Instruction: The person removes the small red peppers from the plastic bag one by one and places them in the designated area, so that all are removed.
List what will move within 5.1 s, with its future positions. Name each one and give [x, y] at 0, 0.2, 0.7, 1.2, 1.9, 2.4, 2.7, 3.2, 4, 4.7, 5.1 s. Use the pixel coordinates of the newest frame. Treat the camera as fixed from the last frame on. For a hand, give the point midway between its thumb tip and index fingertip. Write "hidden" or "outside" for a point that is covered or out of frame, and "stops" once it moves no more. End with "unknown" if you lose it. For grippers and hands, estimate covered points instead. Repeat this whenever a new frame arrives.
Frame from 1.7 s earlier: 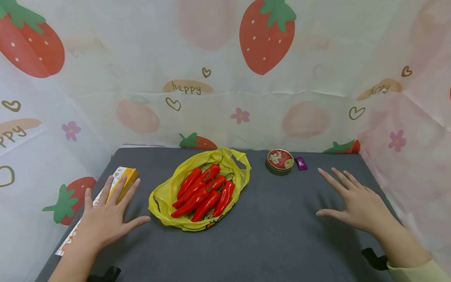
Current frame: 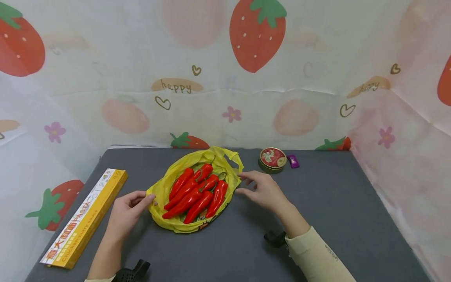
red pepper: [184, 204] [184, 204] [184, 204] [184, 204] [191, 198] [192, 198] [196, 190] [225, 186] [272, 193] [315, 203] [339, 205]
right hand: [233, 181] [226, 181] [208, 181] [200, 187] [202, 179] [198, 179] [203, 172] [229, 168] [270, 172] [309, 182] [326, 183]

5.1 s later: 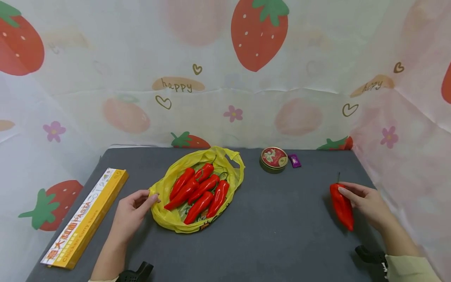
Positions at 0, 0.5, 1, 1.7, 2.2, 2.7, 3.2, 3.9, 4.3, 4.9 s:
red pepper: [342, 206] [348, 206] [349, 206] [352, 208] stops
right hand: [328, 183] [332, 184] [332, 185] [335, 176] [316, 169] [291, 169] [268, 172] [237, 177] [225, 177] [218, 180]

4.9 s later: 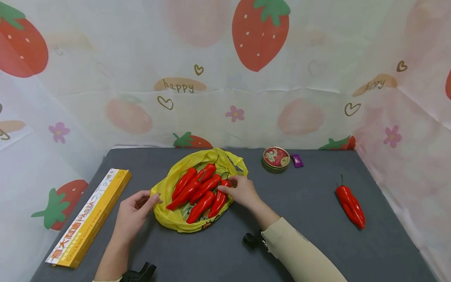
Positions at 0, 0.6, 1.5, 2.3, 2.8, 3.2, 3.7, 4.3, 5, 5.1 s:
red pepper: [221, 198] [220, 196] [250, 206] [284, 205] [304, 207] [320, 208] [334, 207] [338, 205] stops
right hand: [220, 180] [220, 177] [246, 182] [278, 182] [296, 183] [308, 184] [320, 185] [323, 186] [290, 178] [280, 178]

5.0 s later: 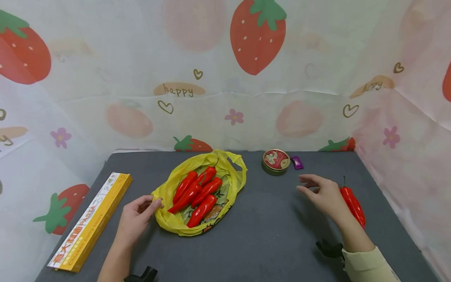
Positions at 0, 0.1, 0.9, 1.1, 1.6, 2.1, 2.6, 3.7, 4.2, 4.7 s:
red pepper: [203, 210] [203, 210] [203, 210] [203, 210] [203, 210] [202, 210] [218, 200] [284, 197] [314, 202] [323, 208]
right hand: [290, 180] [280, 180] [230, 182] [219, 186] [210, 198] [209, 195] [219, 179] [281, 177] [304, 184] [312, 190]

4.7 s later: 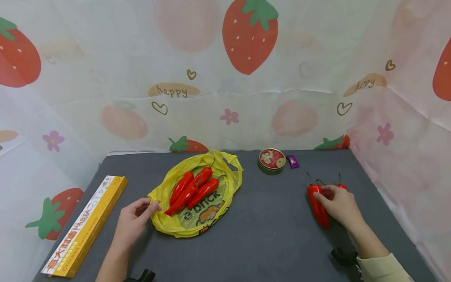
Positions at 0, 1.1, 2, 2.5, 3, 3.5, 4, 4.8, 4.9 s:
red pepper: [183, 199] [183, 199] [183, 199] [183, 199] [183, 199] [183, 199] [184, 198] [185, 186] [189, 185]
right hand: [308, 188] [312, 194] [268, 175] [235, 173] [203, 176] [194, 178] [190, 188] [196, 176] [199, 171]

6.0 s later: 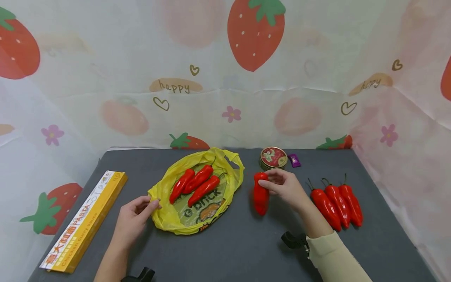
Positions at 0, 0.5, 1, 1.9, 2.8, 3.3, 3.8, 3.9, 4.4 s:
red pepper: [261, 194] [295, 201] [307, 210] [311, 210] stops
right hand: [256, 176] [286, 182] [294, 190] [295, 189] [254, 173] [227, 167] [213, 173] [210, 174] [206, 180]

